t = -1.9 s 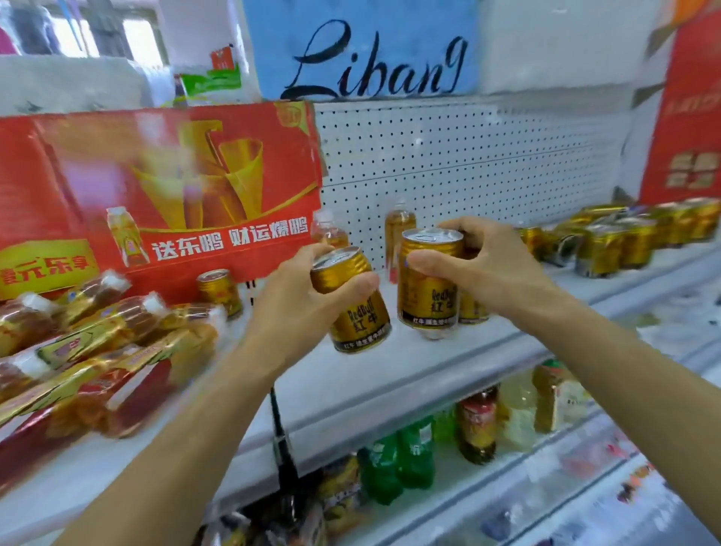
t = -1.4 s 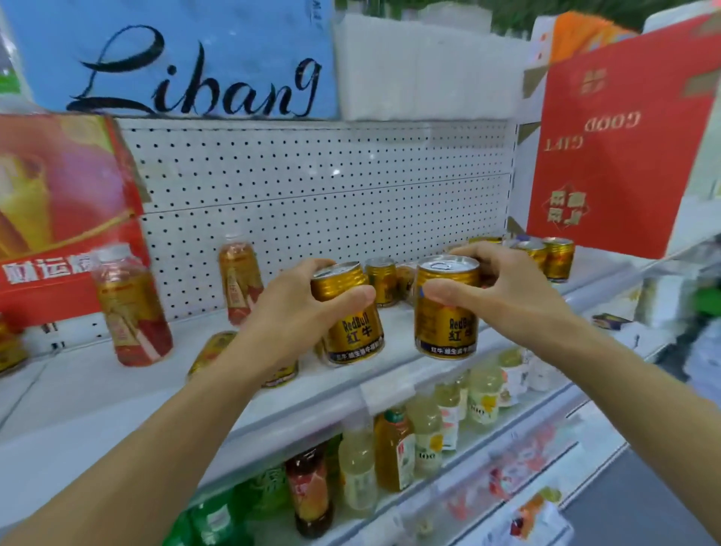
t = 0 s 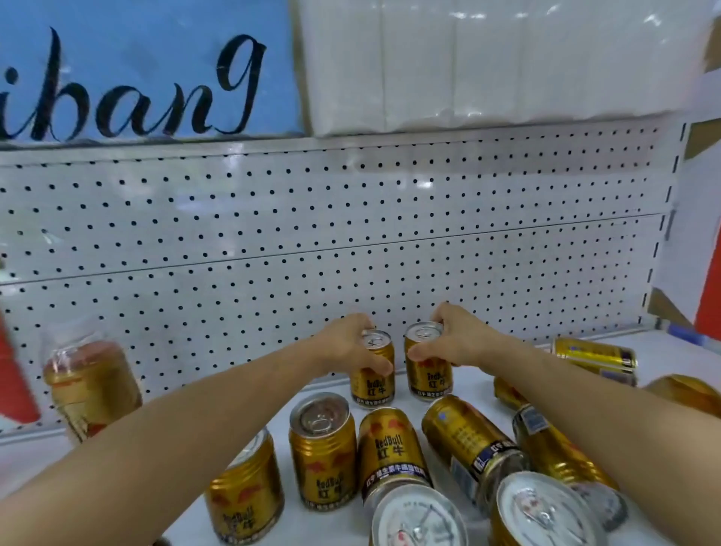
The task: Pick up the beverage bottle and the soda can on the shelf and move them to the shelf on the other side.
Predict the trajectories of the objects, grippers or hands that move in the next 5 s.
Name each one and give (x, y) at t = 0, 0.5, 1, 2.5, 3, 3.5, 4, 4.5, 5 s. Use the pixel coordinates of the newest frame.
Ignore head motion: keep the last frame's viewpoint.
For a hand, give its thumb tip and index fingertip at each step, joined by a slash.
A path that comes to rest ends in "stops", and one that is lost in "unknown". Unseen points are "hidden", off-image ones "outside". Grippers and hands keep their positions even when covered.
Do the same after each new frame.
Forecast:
red and gold drink bottle: (92, 385) (92, 385) (92, 385) outside outside hidden hidden outside hidden
red and gold drink bottle: (92, 392) (92, 392) (92, 392) (23, 403) outside hidden hidden hidden hidden
left hand: (393, 370)/(375, 333) (384, 342)/(367, 293) (295, 356)/(245, 280) outside unknown
right hand: (407, 355)/(429, 330) (410, 336)/(413, 292) (323, 321)/(318, 250) outside/(26, 336) unknown

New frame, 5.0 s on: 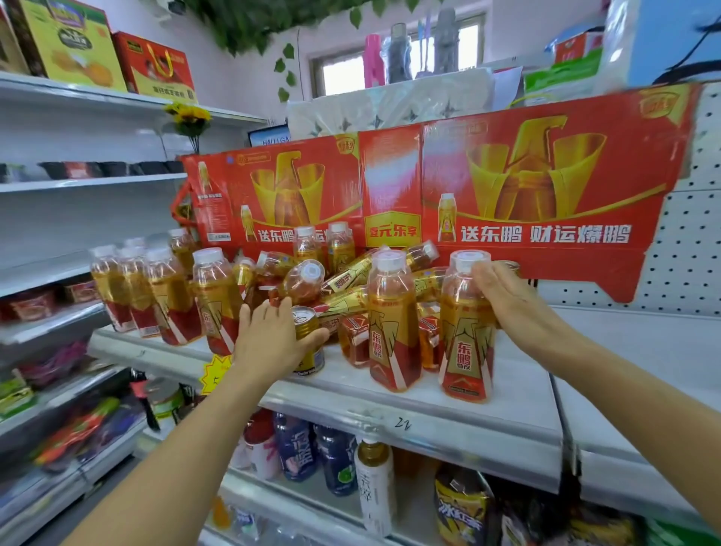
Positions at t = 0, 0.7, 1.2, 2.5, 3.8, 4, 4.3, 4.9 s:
gold Red Bull can: (304, 340) (353, 354) (605, 362) (556, 319) outside outside stops
gold Red Bull can: (503, 282) (503, 282) (503, 282) (556, 267) outside stops
left hand: (326, 325)/(285, 295) (375, 332)/(337, 300) (637, 331)/(569, 285) (581, 295)/(536, 269) outside outside outside outside
right hand: (479, 260)/(464, 275) (518, 278)/(502, 290) (548, 289)/(544, 271) (548, 259)/(552, 254) outside outside outside outside

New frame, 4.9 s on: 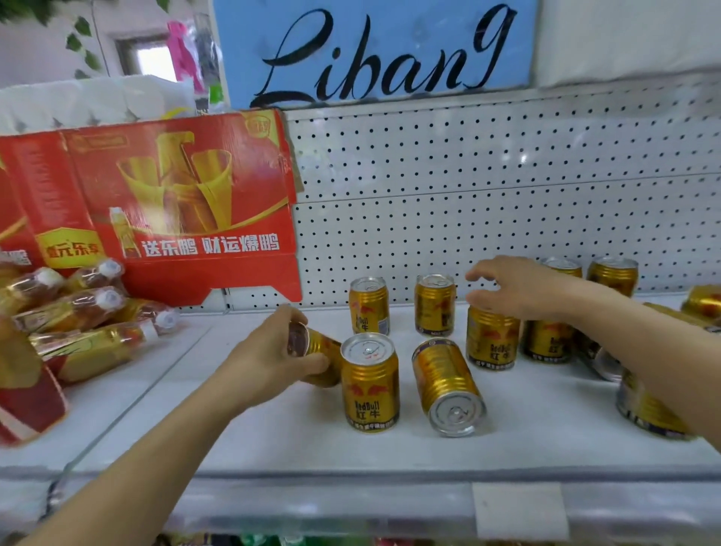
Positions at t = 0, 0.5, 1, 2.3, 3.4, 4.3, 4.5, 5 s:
gold Red Bull can: (597, 355) (597, 355) (597, 355) (597, 355) (612, 312) (593, 331) stops
gold Red Bull can: hidden (673, 325) (673, 325) (673, 325) (696, 314) (668, 335) stops
gold Red Bull can: (315, 353) (323, 332) (323, 332) (323, 332) hidden hidden hidden hidden
gold Red Bull can: (370, 382) (370, 382) (371, 384) (393, 351) hidden hidden hidden hidden
gold Red Bull can: (447, 386) (447, 386) (435, 372) (472, 371) hidden hidden hidden hidden
left hand: (328, 358)/(307, 324) (349, 305)/(339, 276) (398, 394)/(389, 331) (637, 305)/(624, 258) (645, 308)/(614, 279) outside/(720, 245) outside outside
right hand: (463, 295)/(461, 275) (455, 301)/(435, 278) (405, 419)/(410, 345) (667, 288)/(644, 275) (700, 313)/(667, 294) outside/(719, 234) outside outside

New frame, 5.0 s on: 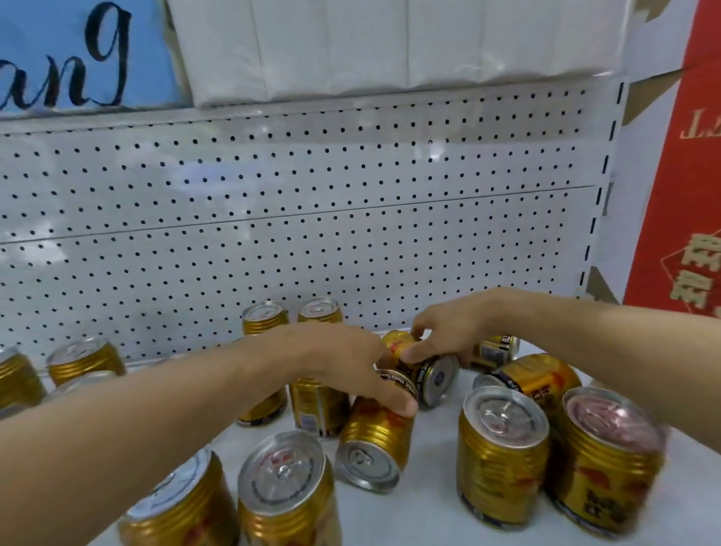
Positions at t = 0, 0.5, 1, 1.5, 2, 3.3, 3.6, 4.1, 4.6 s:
gold Red Bull can: (377, 433) (379, 426) (396, 390) (435, 251) (557, 284) (565, 315) stops
gold Red Bull can: (419, 366) (424, 361) (400, 322) (430, 337) stops
gold Red Bull can: (493, 351) (493, 351) (493, 351) (493, 351) (477, 342) (496, 302) stops
gold Red Bull can: (530, 379) (530, 379) (530, 379) (530, 379) (530, 379) (522, 384) (522, 382) (520, 367) (523, 366)
gold Red Bull can: (635, 394) (635, 394) (635, 394) (635, 394) (635, 394) (640, 410) (664, 408) (634, 367) (629, 378)
left hand: (423, 405)/(391, 369) (421, 413)/(399, 373) (407, 397)/(401, 343) (432, 278)/(398, 234) (459, 364)/(481, 311) (586, 387)/(542, 342) (574, 389)/(537, 350) (533, 381)/(516, 330) (534, 330)/(497, 274)
right hand: (398, 356)/(419, 343) (389, 348)/(403, 340) (394, 341)/(393, 307) (448, 229)/(423, 248) (541, 286)/(537, 248) (665, 441)/(567, 377) (694, 442)/(616, 381) (621, 388)/(578, 320) (580, 358)/(541, 296)

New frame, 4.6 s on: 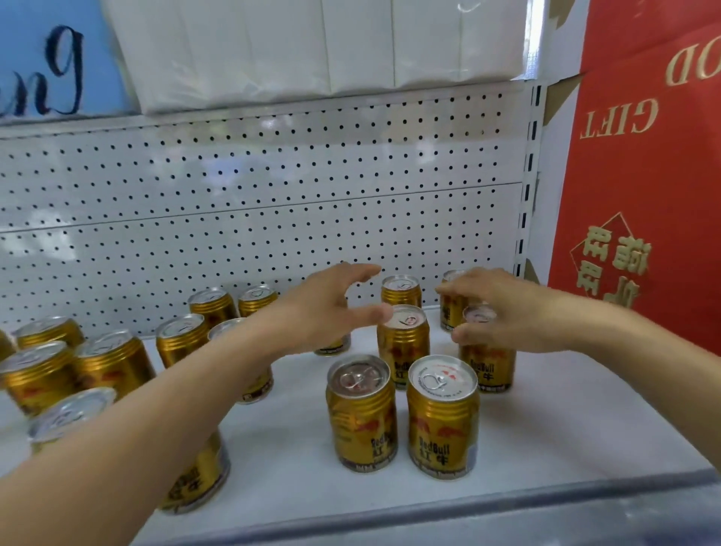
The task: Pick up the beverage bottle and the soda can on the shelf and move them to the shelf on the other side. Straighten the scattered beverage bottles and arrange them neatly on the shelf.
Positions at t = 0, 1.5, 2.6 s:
left hand: (395, 307)/(385, 260) outside outside
right hand: (445, 333)/(428, 280) outside outside

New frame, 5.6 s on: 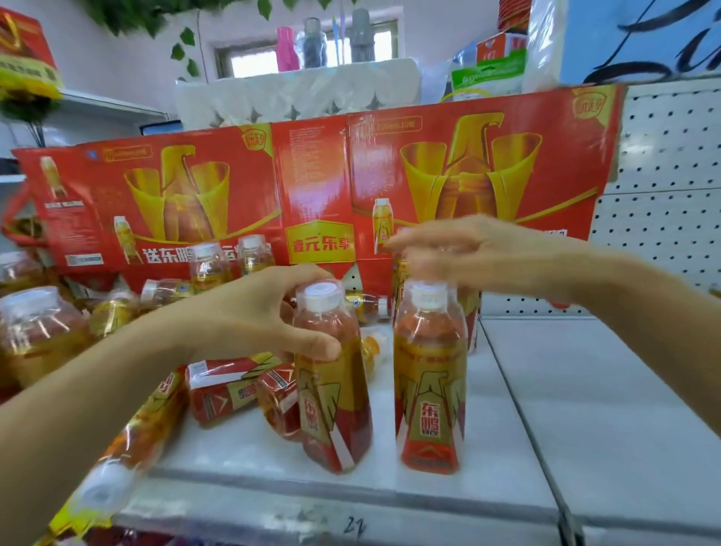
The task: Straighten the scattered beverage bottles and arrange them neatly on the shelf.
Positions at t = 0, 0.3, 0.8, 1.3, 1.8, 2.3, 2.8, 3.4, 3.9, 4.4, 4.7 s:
red and gold drink bottle: (331, 378) (380, 352) (405, 327) stops
red and gold drink bottle: (429, 377) (447, 356) (467, 325) (452, 283) stops
red and gold drink bottle: (403, 281) (403, 281) (403, 281) (403, 281) (403, 281) (403, 281) (403, 281) (392, 252) (398, 252) (402, 250) hidden
red and gold drink bottle: (284, 399) (284, 399) (284, 399) (332, 379) (429, 374) (471, 367) (471, 339) stops
red and gold drink bottle: (363, 307) (363, 307) (363, 307) (363, 307) (363, 307) (363, 307) (349, 297) (334, 273) (368, 272) (370, 274) hidden
red and gold drink bottle: hidden hidden hidden hidden (308, 324) (308, 324) (308, 324) (308, 324) (308, 324) (308, 308) (348, 292)
left hand: (351, 351)/(355, 297) (403, 318)/(386, 271) (392, 351)/(363, 301) (360, 377)/(328, 347) (439, 380)/(409, 316) (360, 295)/(362, 277) (367, 309)/(362, 286) (367, 277)/(353, 265) (376, 275)/(359, 269) (352, 311)/(337, 297) (371, 277)/(354, 272)
right hand: (401, 265)/(375, 246) (427, 322)/(424, 263) (434, 274)/(443, 224) (395, 295)/(383, 241) (398, 295)/(372, 250) (426, 313)/(428, 299) (384, 225)/(383, 219) (393, 233)/(393, 230) (396, 246)/(394, 223) (391, 233)/(384, 211) (359, 249)/(347, 231)

